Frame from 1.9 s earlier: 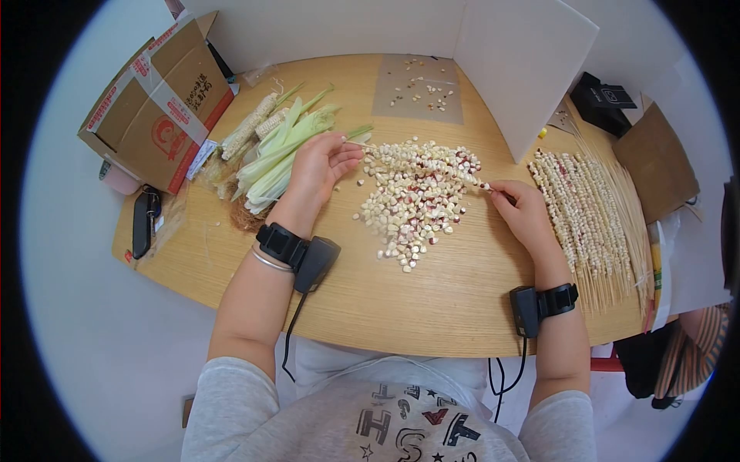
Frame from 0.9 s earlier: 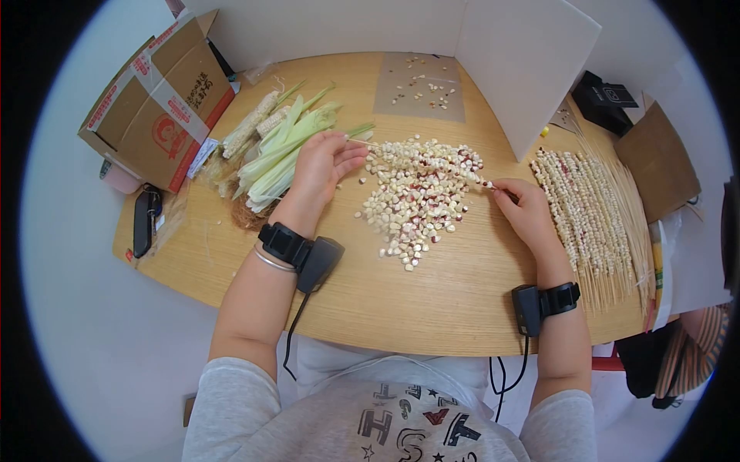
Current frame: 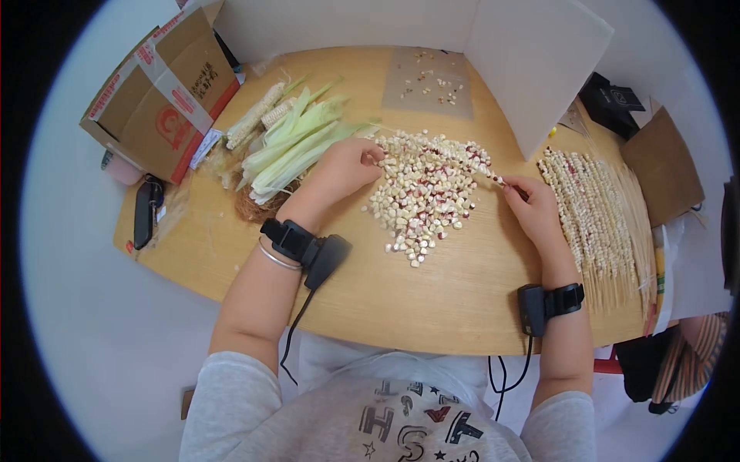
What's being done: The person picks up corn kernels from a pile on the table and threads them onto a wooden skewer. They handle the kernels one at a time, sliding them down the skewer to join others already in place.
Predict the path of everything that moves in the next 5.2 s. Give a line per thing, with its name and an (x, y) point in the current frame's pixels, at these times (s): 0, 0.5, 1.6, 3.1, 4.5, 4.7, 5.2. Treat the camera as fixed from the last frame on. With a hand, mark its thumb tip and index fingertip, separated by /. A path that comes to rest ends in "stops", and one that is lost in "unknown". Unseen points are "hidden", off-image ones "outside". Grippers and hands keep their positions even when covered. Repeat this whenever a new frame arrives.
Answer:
left hand: (378, 168)/(376, 161) (357, 135)/(360, 130) (351, 130)/(358, 129) (352, 120)/(356, 119) (361, 122)/(362, 123) stops

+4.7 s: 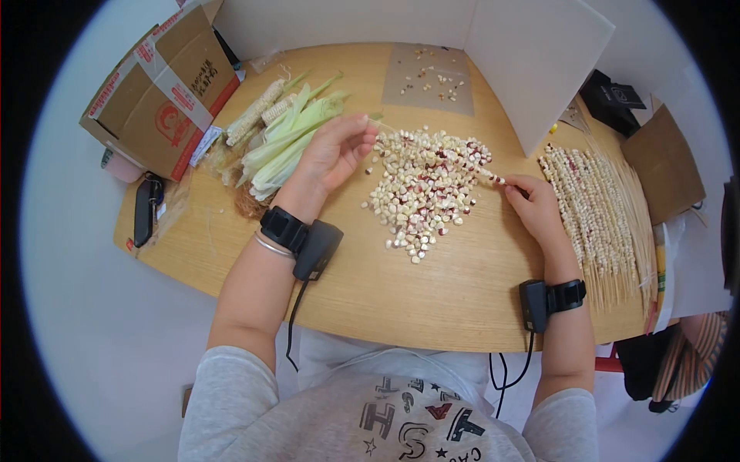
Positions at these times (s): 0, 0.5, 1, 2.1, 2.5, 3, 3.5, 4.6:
wooden skewer with corn kernels: (439, 150) (439, 150) (438, 148) (436, 152) (434, 155) (449, 138) (442, 148) (432, 154)
pale corn kernel: (368, 119) (367, 119) (364, 117) (390, 133) (395, 138) hidden hidden hidden
pale corn kernel: hidden hidden hidden hidden hidden hidden (387, 150) (356, 131)
left hand: (362, 118)/(364, 118) (364, 122)/(366, 121) (358, 118)/(364, 120) (382, 132)/(386, 132) (387, 136)/(391, 139) (377, 143)/(377, 138) (385, 157)/(384, 152) (349, 129)/(358, 125)

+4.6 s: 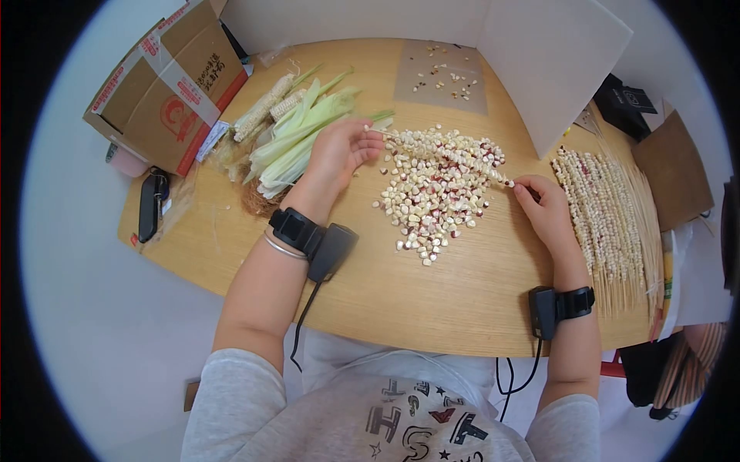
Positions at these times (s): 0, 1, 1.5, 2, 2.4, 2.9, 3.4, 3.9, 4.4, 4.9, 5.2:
pale corn kernel: (368, 128) (369, 128) (369, 127) (370, 128) (372, 126) (376, 129) (375, 121) (382, 122) (404, 134) hidden hidden
left hand: (361, 127)/(369, 123) (363, 127)/(371, 123) (362, 127)/(369, 123) (363, 128)/(370, 123) (363, 127)/(370, 124) (367, 129)/(373, 127) (368, 120)/(374, 118) (378, 125)/(383, 120) (396, 135)/(401, 134) (380, 133)/(380, 128) (392, 157)/(392, 149)

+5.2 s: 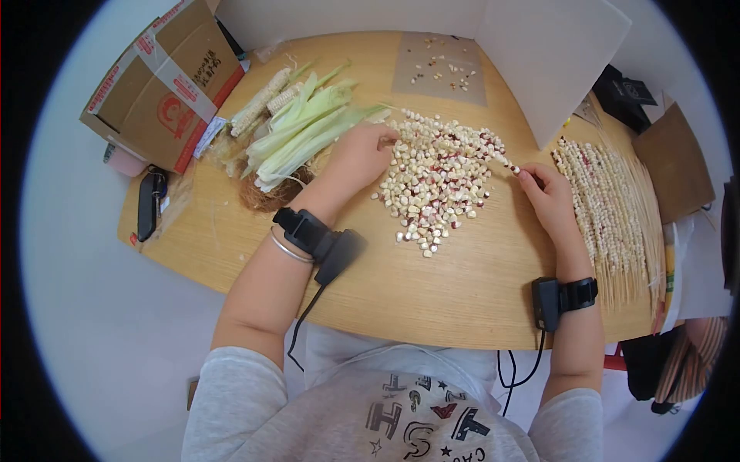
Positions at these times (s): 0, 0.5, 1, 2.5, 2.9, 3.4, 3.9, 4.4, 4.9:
pale corn kernel: hidden hidden (367, 120) (368, 116) (368, 116) (372, 113) (373, 111) (379, 108) (399, 120)
left hand: (390, 148)/(390, 141) (380, 135)/(380, 135) (361, 121)/(364, 113) (361, 117)/(365, 111) (363, 116)/(366, 113) (366, 115)/(369, 111) (369, 111)/(373, 111) (375, 111)/(379, 110) (393, 125)/(395, 123)

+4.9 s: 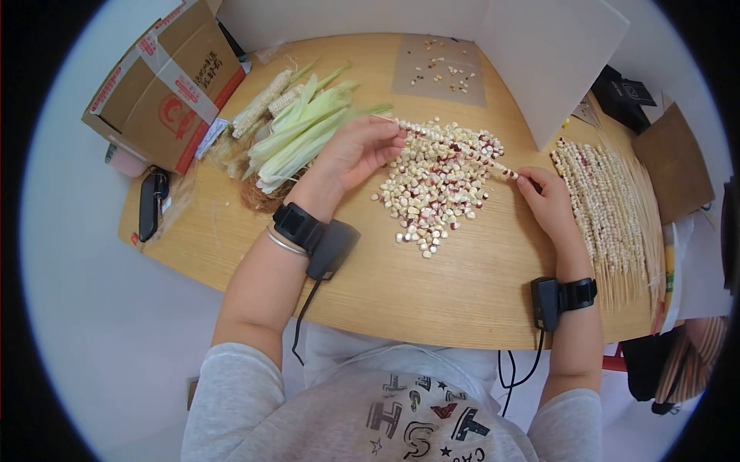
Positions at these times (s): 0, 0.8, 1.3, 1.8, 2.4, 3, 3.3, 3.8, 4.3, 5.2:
wooden skewer with corn kernels: (450, 142) (457, 129) (456, 136) (454, 138) (449, 144) stops
left hand: (393, 127)/(394, 125) (366, 144)/(349, 147) (377, 144)/(373, 141) (388, 165)/(383, 159) (375, 132)/(374, 128) (357, 117)/(363, 114) (363, 119)/(370, 116) stops

